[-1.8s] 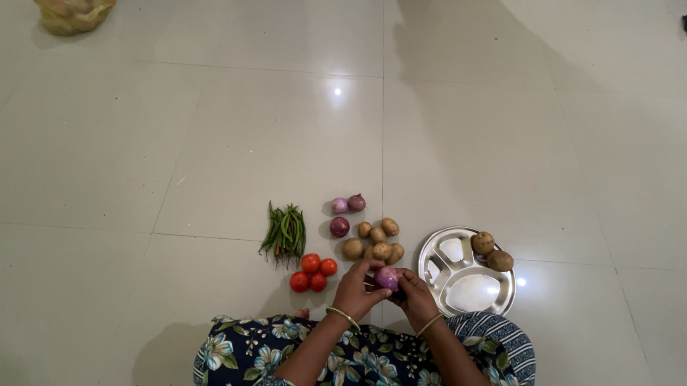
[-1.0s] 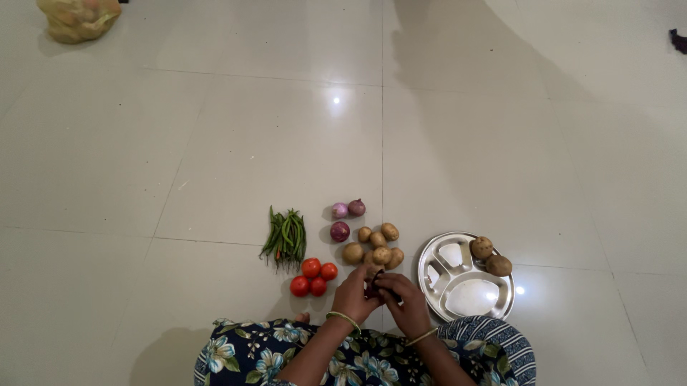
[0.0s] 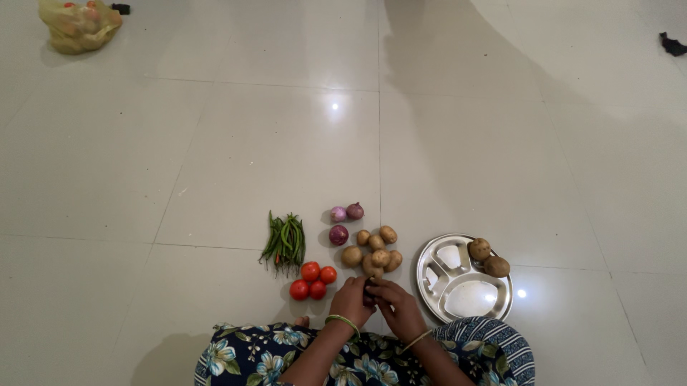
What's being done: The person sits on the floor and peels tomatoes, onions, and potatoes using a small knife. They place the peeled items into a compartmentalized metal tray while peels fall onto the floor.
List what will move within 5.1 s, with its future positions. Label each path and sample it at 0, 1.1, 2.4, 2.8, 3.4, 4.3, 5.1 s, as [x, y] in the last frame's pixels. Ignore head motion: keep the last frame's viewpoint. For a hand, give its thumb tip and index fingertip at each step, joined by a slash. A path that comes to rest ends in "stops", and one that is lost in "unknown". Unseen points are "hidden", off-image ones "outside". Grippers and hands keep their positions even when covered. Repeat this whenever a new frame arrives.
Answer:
small dark cloth: [374, 289] [387, 292] [384, 288] [389, 288] stops
left hand: [375, 307]/[367, 282] [377, 311]/[368, 283] [376, 307]/[371, 275] [382, 308]/[376, 277] [382, 300]/[373, 281] [385, 302]/[376, 278] [389, 306]/[373, 281]
right hand: [377, 299]/[369, 287] [382, 293]/[380, 284] [381, 293]/[380, 283] [392, 283]/[388, 279] stops

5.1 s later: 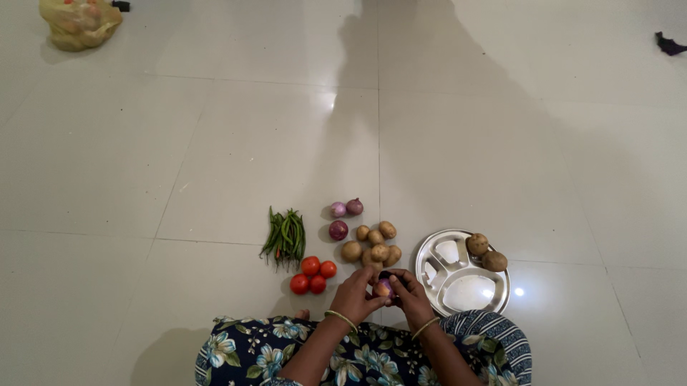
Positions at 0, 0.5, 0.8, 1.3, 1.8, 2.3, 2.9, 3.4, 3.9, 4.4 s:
small dark cloth: [391, 279] [389, 278] [389, 278] [390, 277] [392, 277] [396, 276] [400, 296] [398, 294] [385, 276] [388, 281]
left hand: [390, 301]/[375, 277] [390, 303]/[377, 280] [390, 303]/[376, 282] [390, 299]/[375, 280] [386, 289]/[375, 282] [380, 286]/[370, 282] [236, 297]/[229, 292] [377, 288]/[367, 268] [387, 291]/[373, 277] [389, 299]/[375, 286]
right hand: [393, 277]/[386, 275] [393, 277]/[386, 276] [393, 276]/[385, 276] [394, 276]/[389, 275] [397, 275]/[390, 275] [402, 273]/[394, 274] [407, 273]/[397, 274] [405, 273]/[393, 273] [390, 278]/[385, 267] [389, 280]/[382, 274]

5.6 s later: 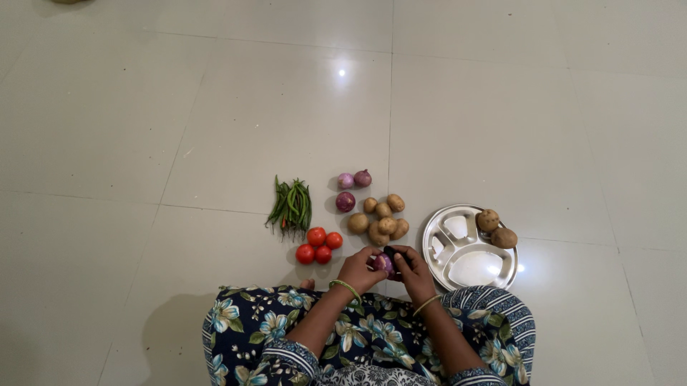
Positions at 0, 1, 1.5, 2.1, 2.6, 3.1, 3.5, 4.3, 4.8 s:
purple onion: [384, 265] [393, 263] [400, 262] [402, 262] [391, 259] [378, 260] [381, 263] [381, 257] [381, 263]
small dark cloth: [393, 256] [393, 251] [391, 257] [391, 259] [394, 248] [388, 251] [391, 257] [401, 259] [408, 259]
purple onion peel: hidden [371, 259] [368, 255] [257, 314] [145, 374] stops
left hand: [385, 275]/[379, 254] [377, 260]/[376, 259] [372, 258]/[371, 257] [237, 281]/[233, 269] [397, 276]/[382, 252] [390, 271]/[375, 250] [387, 278]/[379, 251] [387, 273]/[381, 244] [383, 277]/[383, 248]
right hand: [398, 255]/[391, 249] [401, 253]/[394, 250] [413, 247]/[395, 252] [415, 247]/[396, 253] [406, 251]/[398, 247] [392, 260]/[388, 250] [392, 260]/[388, 252] [396, 261]/[396, 253] [407, 255]/[404, 248]

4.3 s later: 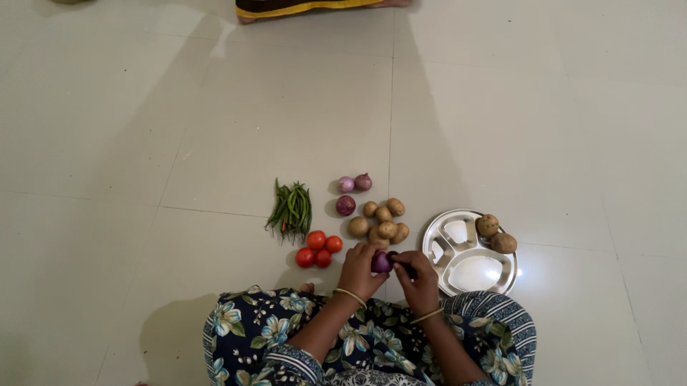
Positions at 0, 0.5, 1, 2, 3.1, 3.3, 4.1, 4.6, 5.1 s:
small dark cloth: [401, 264] [408, 263] [401, 266] [403, 266] [403, 264] [402, 265] [406, 262] [388, 262] [393, 262]
left hand: [387, 277]/[381, 248] [383, 282]/[383, 253] [376, 270]/[383, 253] [381, 269]/[386, 255] [375, 269]/[382, 252] [380, 267]/[384, 255] [371, 271]/[379, 249] [382, 281]/[378, 255] [389, 275]/[374, 251]

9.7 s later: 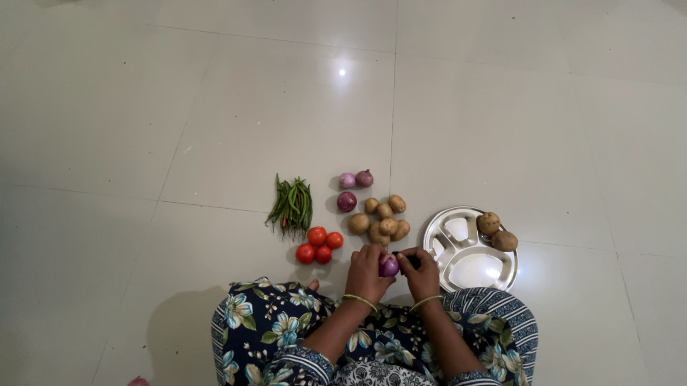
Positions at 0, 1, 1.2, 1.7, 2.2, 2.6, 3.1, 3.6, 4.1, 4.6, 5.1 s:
left hand: [393, 282]/[384, 254] [394, 275]/[380, 248] [391, 269]/[375, 246] [397, 280]/[384, 253] [393, 265]/[376, 246] [396, 268]/[383, 246] [397, 267]/[378, 251] [397, 268]/[383, 249] [392, 263]/[381, 245] [396, 272]/[385, 247] [392, 274]/[382, 245]
right hand: [398, 255]/[399, 256] [401, 253]/[400, 256] [395, 257]/[396, 256] [401, 253]/[401, 254] [396, 256]/[400, 254] [404, 249]/[401, 250] [395, 252]/[398, 251] [405, 247]/[402, 250] [400, 251]/[400, 242] [401, 246]/[397, 248] [393, 253]/[393, 248]

